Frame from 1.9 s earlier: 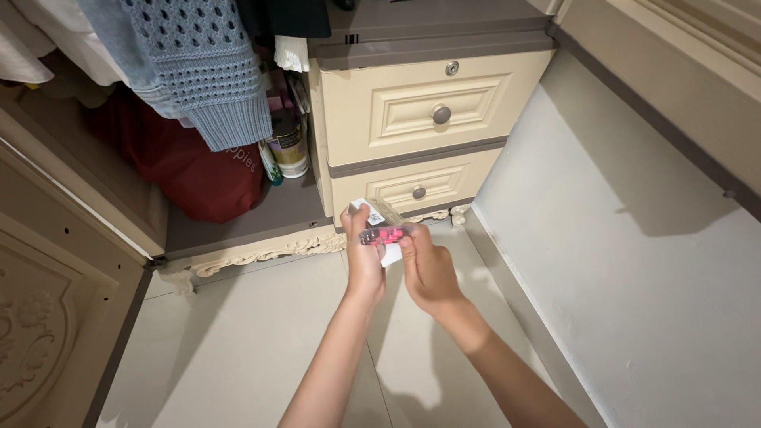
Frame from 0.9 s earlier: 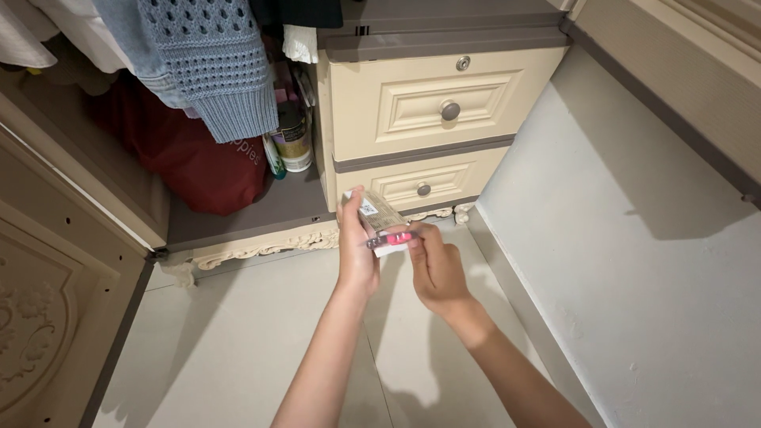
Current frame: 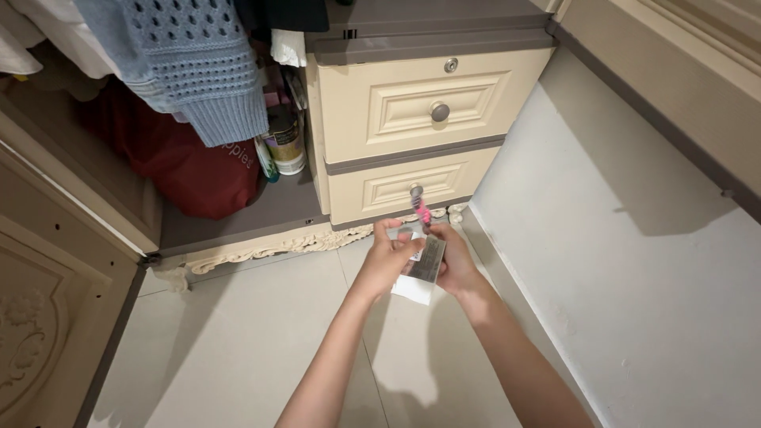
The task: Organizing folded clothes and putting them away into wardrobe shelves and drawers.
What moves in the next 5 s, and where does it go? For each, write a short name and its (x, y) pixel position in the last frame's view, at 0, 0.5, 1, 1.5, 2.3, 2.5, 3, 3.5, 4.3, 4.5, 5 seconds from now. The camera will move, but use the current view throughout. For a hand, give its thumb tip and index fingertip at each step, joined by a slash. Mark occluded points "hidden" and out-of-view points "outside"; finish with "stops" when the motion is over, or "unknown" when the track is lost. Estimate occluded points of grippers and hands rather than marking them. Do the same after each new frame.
small cardboard medicine box: (423, 260) (462, 228) (469, 227) (463, 234) (462, 233) (468, 231) (459, 236) (471, 232) (483, 226) (477, 233) (460, 239)
blister pack of pink and black capsules: (421, 208) (470, 189) (478, 182) (470, 181) (478, 178) (485, 179) (470, 183) (488, 178) (477, 179) (461, 185) (455, 185)
left hand: (420, 239)/(404, 226) (451, 261)/(449, 246) (451, 270)/(455, 241) (456, 286)/(456, 243) (477, 275)/(462, 235) (472, 269)/(459, 240) (481, 288)/(461, 240) (478, 275)/(459, 246) (488, 264)/(477, 232) (487, 268)/(471, 232) (473, 272)/(453, 217)
right hand: (438, 226)/(416, 232) (473, 208)/(453, 205) (484, 205)/(460, 204) (479, 199)/(459, 209) (484, 197)/(467, 204) (490, 198)/(478, 201) (482, 198)/(473, 200) (500, 197)/(491, 196) (484, 200)/(471, 201) (474, 206)/(461, 208) (467, 203)/(446, 210)

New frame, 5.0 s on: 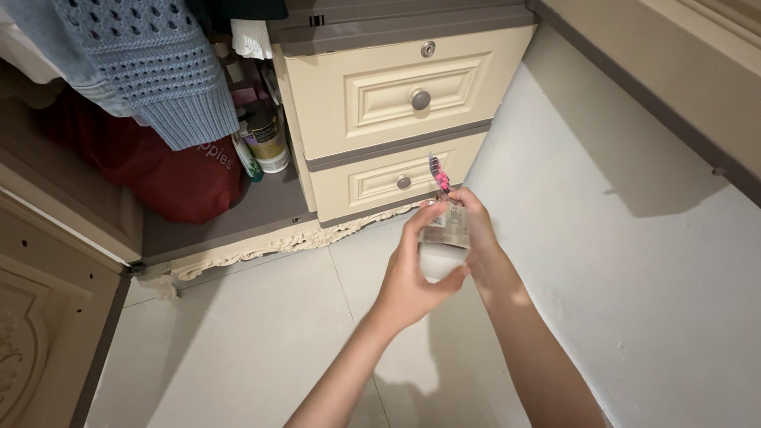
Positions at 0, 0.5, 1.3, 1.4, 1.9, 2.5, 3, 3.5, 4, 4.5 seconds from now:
small cardboard medicine box: (445, 232) (441, 227) (353, 202) (349, 201) (337, 203) (351, 207) (373, 211) (392, 240) (416, 263) (435, 282)
blister pack of pink and black capsules: (439, 175) (427, 177) (400, 215) (386, 217) (373, 217) hidden hidden hidden hidden hidden
small silver blister strip: hidden hidden hidden hidden hidden hidden hidden (452, 207) (436, 211) (443, 211)
left hand: (459, 266)/(434, 209) (425, 243)/(406, 203) (361, 212)/(322, 174) (346, 211)/(315, 173) (332, 209)/(295, 175) (374, 212)/(310, 176) (374, 224)/(348, 179) (360, 213)/(370, 198) (396, 227)/(415, 230) (421, 248)/(431, 255)
right hand: (452, 192)/(430, 201) (446, 189)/(426, 197) (437, 213)/(439, 212) (418, 222)/(420, 219) (409, 219)/(411, 216) (398, 225)/(403, 220) (396, 227)/(416, 225) (465, 172)/(455, 188) (443, 216)/(449, 186) (445, 213)/(453, 189)

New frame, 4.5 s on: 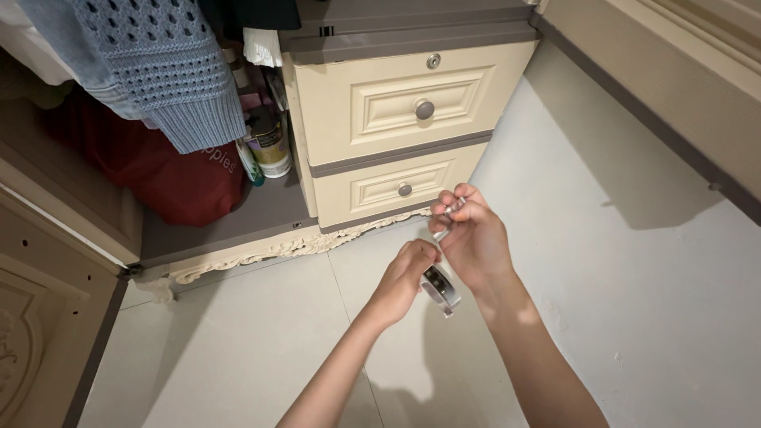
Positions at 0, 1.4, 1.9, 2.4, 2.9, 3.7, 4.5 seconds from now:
small cardboard medicine box: (439, 287) (397, 251) (394, 248) (391, 245) (390, 247) (382, 245) (382, 233)
small silver blister strip: (448, 218) (449, 218) (449, 228) (441, 227) (406, 246) hidden hidden
left hand: (426, 253)/(435, 260) (367, 235)/(391, 234) (363, 230)/(385, 229) (359, 231)/(382, 229) (358, 232)/(383, 229) (347, 233)/(373, 228) (336, 232)/(373, 221)
right hand: (451, 219)/(459, 196) (471, 183)/(456, 188) (448, 197)/(423, 197) (455, 210)/(416, 197) (418, 242)/(414, 234) (409, 252)/(394, 244) (399, 240)/(399, 232)

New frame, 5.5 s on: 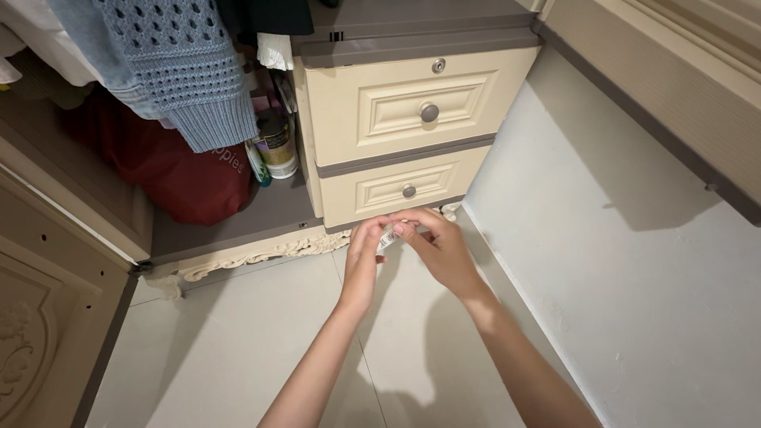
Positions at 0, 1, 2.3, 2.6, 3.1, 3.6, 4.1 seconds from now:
small cardboard medicine box: (388, 238) (355, 240) hidden hidden hidden hidden hidden
left hand: (367, 225)/(389, 222) (352, 232)/(354, 236) (257, 134)/(252, 128) (271, 136)/(260, 124) (275, 155)/(263, 146) (297, 273)/(302, 265) (321, 266)/(325, 257)
right hand: (398, 227)/(390, 223) (362, 227)/(357, 231) (309, 160)/(323, 184) (310, 162)/(322, 186) (309, 157)/(321, 183) (339, 251)/(333, 255) (337, 252)/(329, 241)

